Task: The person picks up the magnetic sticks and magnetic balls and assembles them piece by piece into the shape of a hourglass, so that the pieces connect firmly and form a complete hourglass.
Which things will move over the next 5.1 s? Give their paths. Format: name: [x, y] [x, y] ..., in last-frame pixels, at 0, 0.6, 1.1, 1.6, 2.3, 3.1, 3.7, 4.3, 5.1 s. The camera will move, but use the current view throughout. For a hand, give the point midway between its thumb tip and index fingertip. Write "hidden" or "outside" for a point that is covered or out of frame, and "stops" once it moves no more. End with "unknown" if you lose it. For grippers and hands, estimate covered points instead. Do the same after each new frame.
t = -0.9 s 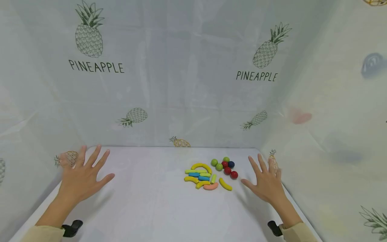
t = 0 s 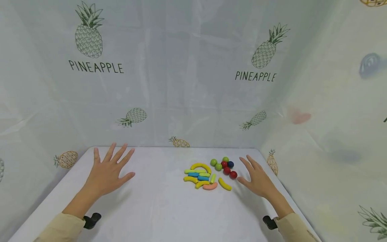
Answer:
short curved yellow magnetic stick: [191, 179] [191, 179] [191, 179] [191, 179] [191, 179] [191, 179] [188, 179] [185, 179] [171, 179]
left hand: [131, 164] [151, 165] [169, 169] [186, 176] [192, 181] [193, 182] [190, 182] [186, 182] [170, 183]
right hand: [242, 170] [239, 169] [235, 169] [235, 170] [234, 174] stops

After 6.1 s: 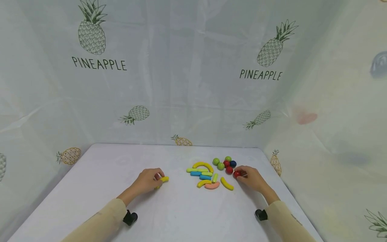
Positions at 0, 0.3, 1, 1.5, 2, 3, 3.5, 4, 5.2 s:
red magnetic ball: [236, 174] [237, 173] [214, 172] [198, 176] [187, 179] [177, 179] stops
left hand: [162, 183] [162, 183] [162, 183] [163, 184] [164, 184] [166, 184] [168, 184] [169, 186] [171, 183]
right hand: [238, 177] [238, 176] [214, 175] [198, 178] [186, 181] [175, 181] [175, 181] [176, 180] [188, 180]

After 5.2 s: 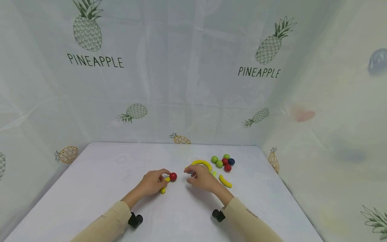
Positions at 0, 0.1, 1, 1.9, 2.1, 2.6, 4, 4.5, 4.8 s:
curved pink magnetic stick: [210, 184] [210, 184] [210, 184] [207, 185] [207, 185] [204, 180] [182, 176] stops
right hand: [186, 179] [192, 179] [207, 188] [206, 188] [205, 188] [202, 183] [182, 177] stops

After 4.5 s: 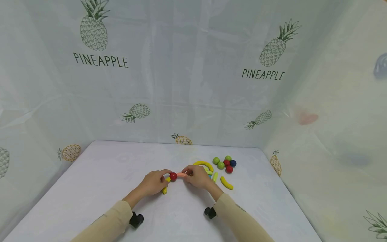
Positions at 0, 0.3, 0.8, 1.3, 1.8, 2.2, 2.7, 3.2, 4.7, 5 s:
short curved yellow magnetic stick: [165, 186] [164, 188] [165, 192] [167, 196] stops
red magnetic ball: [173, 177] [172, 177] [168, 179] [168, 182] [166, 184] stops
curved pink magnetic stick: [183, 175] [182, 175] [179, 175] [177, 177] [175, 177] stops
right hand: [183, 178] [181, 177] [179, 178] [178, 179] [178, 180] [177, 180] [177, 180] [188, 177] [231, 172] [231, 172]

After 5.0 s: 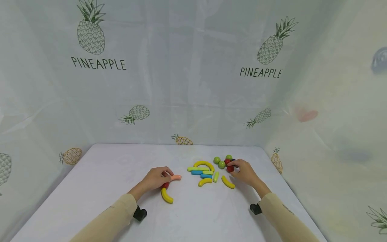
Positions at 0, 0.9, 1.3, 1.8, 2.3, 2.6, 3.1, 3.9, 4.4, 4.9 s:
red magnetic ball: [230, 169] [230, 170] [230, 168] [220, 167] [206, 172] [201, 173] [191, 175] [185, 177] [183, 177] [182, 176]
right hand: [232, 171] [231, 172] [230, 171] [221, 170] [206, 174] [200, 175] [190, 178] [184, 180] stops

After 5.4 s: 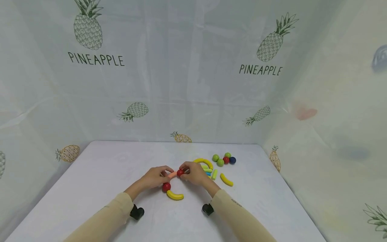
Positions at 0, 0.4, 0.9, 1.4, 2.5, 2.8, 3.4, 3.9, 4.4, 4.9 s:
short curved yellow magnetic stick: [202, 179] [202, 179] [202, 179] [202, 179] [203, 179] [202, 180] [192, 175] [188, 173] [186, 173] [184, 173]
right hand: [180, 175] [178, 176] [178, 175] [202, 174] [204, 183] [202, 183] [193, 178] [188, 174] stops

